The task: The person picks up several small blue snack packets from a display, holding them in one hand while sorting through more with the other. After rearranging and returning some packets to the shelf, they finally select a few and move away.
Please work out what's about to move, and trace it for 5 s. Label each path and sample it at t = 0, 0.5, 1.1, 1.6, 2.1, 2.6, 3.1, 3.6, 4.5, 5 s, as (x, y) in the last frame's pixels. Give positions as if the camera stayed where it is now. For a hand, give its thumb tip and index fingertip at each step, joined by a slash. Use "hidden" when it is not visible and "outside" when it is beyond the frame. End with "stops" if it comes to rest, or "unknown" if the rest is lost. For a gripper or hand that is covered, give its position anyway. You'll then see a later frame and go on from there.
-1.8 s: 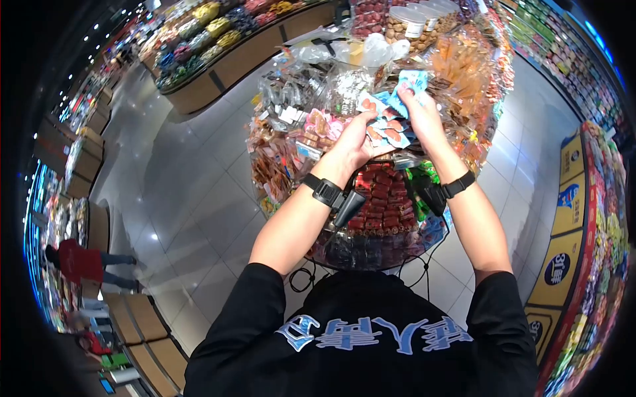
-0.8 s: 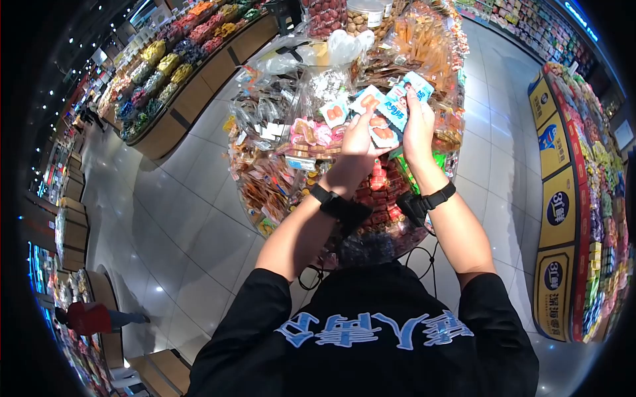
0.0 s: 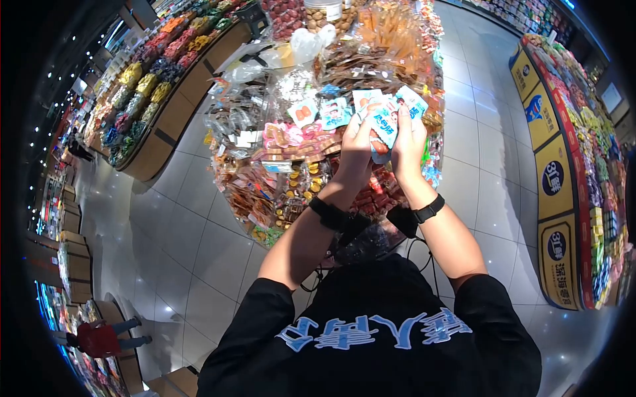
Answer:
bunch of small blue snack packets: (380, 119) (488, 167) (556, 233) (555, 190) (553, 149) (551, 113) (539, 108) (517, 144) (480, 204) (479, 205)
small blue snack packet: (411, 101) (518, 153) (578, 230) (575, 190) (570, 147) (563, 109) (548, 93) (522, 115) (449, 159) (428, 162)
left hand: (371, 116)/(381, 107) (480, 167)/(481, 170) (556, 230)/(553, 232) (556, 185)/(554, 191) (555, 141)/(554, 152) (554, 110)/(552, 113) (540, 107)/(538, 108) (517, 143)/(515, 146) (481, 204)/(474, 205) (479, 205)/(475, 206)
right hand: (402, 109)/(392, 104) (509, 155)/(504, 150) (570, 231)/(562, 228) (567, 192)/(561, 191) (564, 149)/(561, 151) (558, 111)/(556, 109) (544, 96)/(539, 93) (517, 117)/(512, 120) (446, 160)/(446, 160) (425, 165)/(422, 164)

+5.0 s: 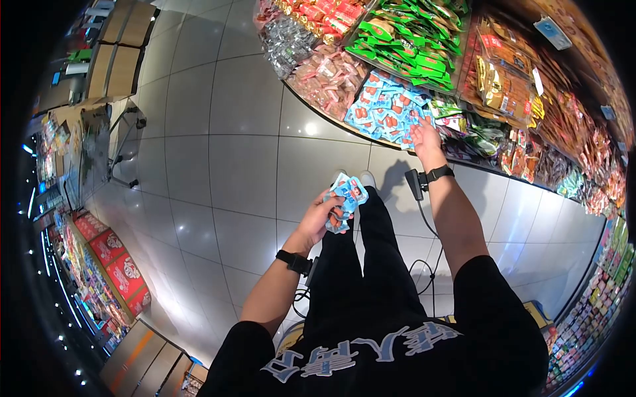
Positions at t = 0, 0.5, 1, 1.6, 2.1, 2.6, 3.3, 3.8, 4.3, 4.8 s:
bunch of small blue snack packets: (345, 199) (352, 199) (357, 198) (369, 161) (357, 159) (353, 160) (356, 158) (349, 161) (352, 168) (336, 181)
small blue snack packet: hidden hidden hidden (379, 153) (419, 101) hidden hidden hidden hidden hidden
small blue snack packet: hidden hidden hidden hidden hidden hidden (368, 138) (393, 114) hidden hidden
left hand: (342, 198)/(345, 193) (350, 199)/(351, 193) (356, 198)/(356, 193) (368, 163)/(368, 157) (358, 154)/(361, 151) (355, 156)/(357, 151) (356, 153)/(360, 148) (351, 150)/(355, 148) (358, 158)/(358, 160) (342, 168)/(342, 170)
right hand: (419, 118)/(421, 117) (413, 111)/(414, 114) (410, 115)/(409, 119) (388, 144)/(387, 143) (423, 96)/(422, 101) (391, 130)/(392, 124) (382, 134)/(380, 140) (403, 109)/(398, 107) (369, 152)/(367, 151) (388, 105)/(388, 102)

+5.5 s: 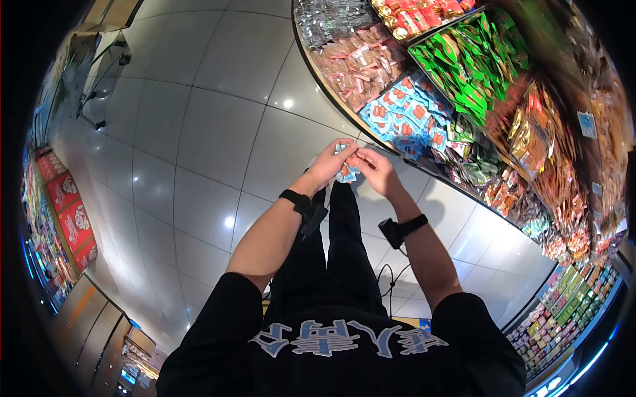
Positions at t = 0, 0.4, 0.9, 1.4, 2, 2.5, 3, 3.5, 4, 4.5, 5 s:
bunch of small blue snack packets: (347, 166) (361, 173) (366, 181) (362, 189) (382, 165) (384, 134) (410, 95) hidden hidden hidden hidden
small blue snack packet: hidden hidden (427, 159) (434, 130) hidden hidden hidden hidden hidden hidden hidden
small blue snack packet: hidden hidden hidden hidden (385, 171) (402, 149) (431, 134) hidden hidden hidden hidden
left hand: (354, 147)/(356, 147) (378, 159)/(373, 166) (378, 173)/(379, 172) (373, 179)/(373, 180) (392, 156)/(387, 157) (392, 133)/(384, 132) (418, 97)/(419, 107) (411, 104)/(405, 103) (407, 113)/(399, 104) (373, 123)/(367, 114) (310, 142)/(305, 126)
right hand: (356, 162)/(356, 150) (369, 175)/(373, 160) (422, 160)/(430, 156) (441, 136)/(439, 134) (389, 169)/(390, 163) (411, 150)/(411, 151) (434, 123)/(433, 123) (430, 128)/(430, 123) (433, 150)/(435, 145) (389, 155)/(390, 150) (379, 163)/(383, 155)

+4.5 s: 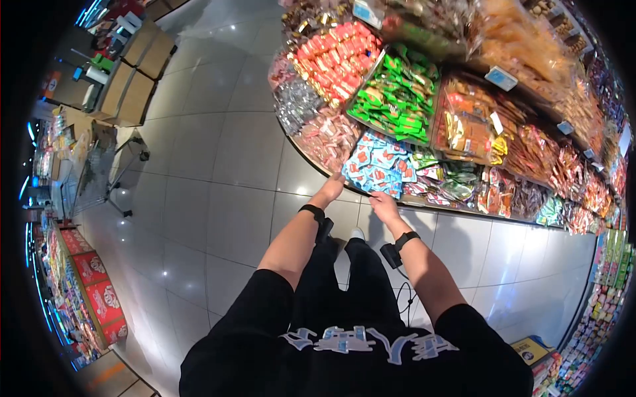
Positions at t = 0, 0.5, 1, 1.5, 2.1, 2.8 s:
left hand: (345, 176)/(342, 171) (295, 195)/(293, 188) (150, 138)/(162, 131) (229, 10)/(241, 10) outside outside
right hand: (369, 198)/(371, 194) (357, 203)/(360, 198) (199, 122)/(208, 111) (278, 17)/(287, 12) outside outside

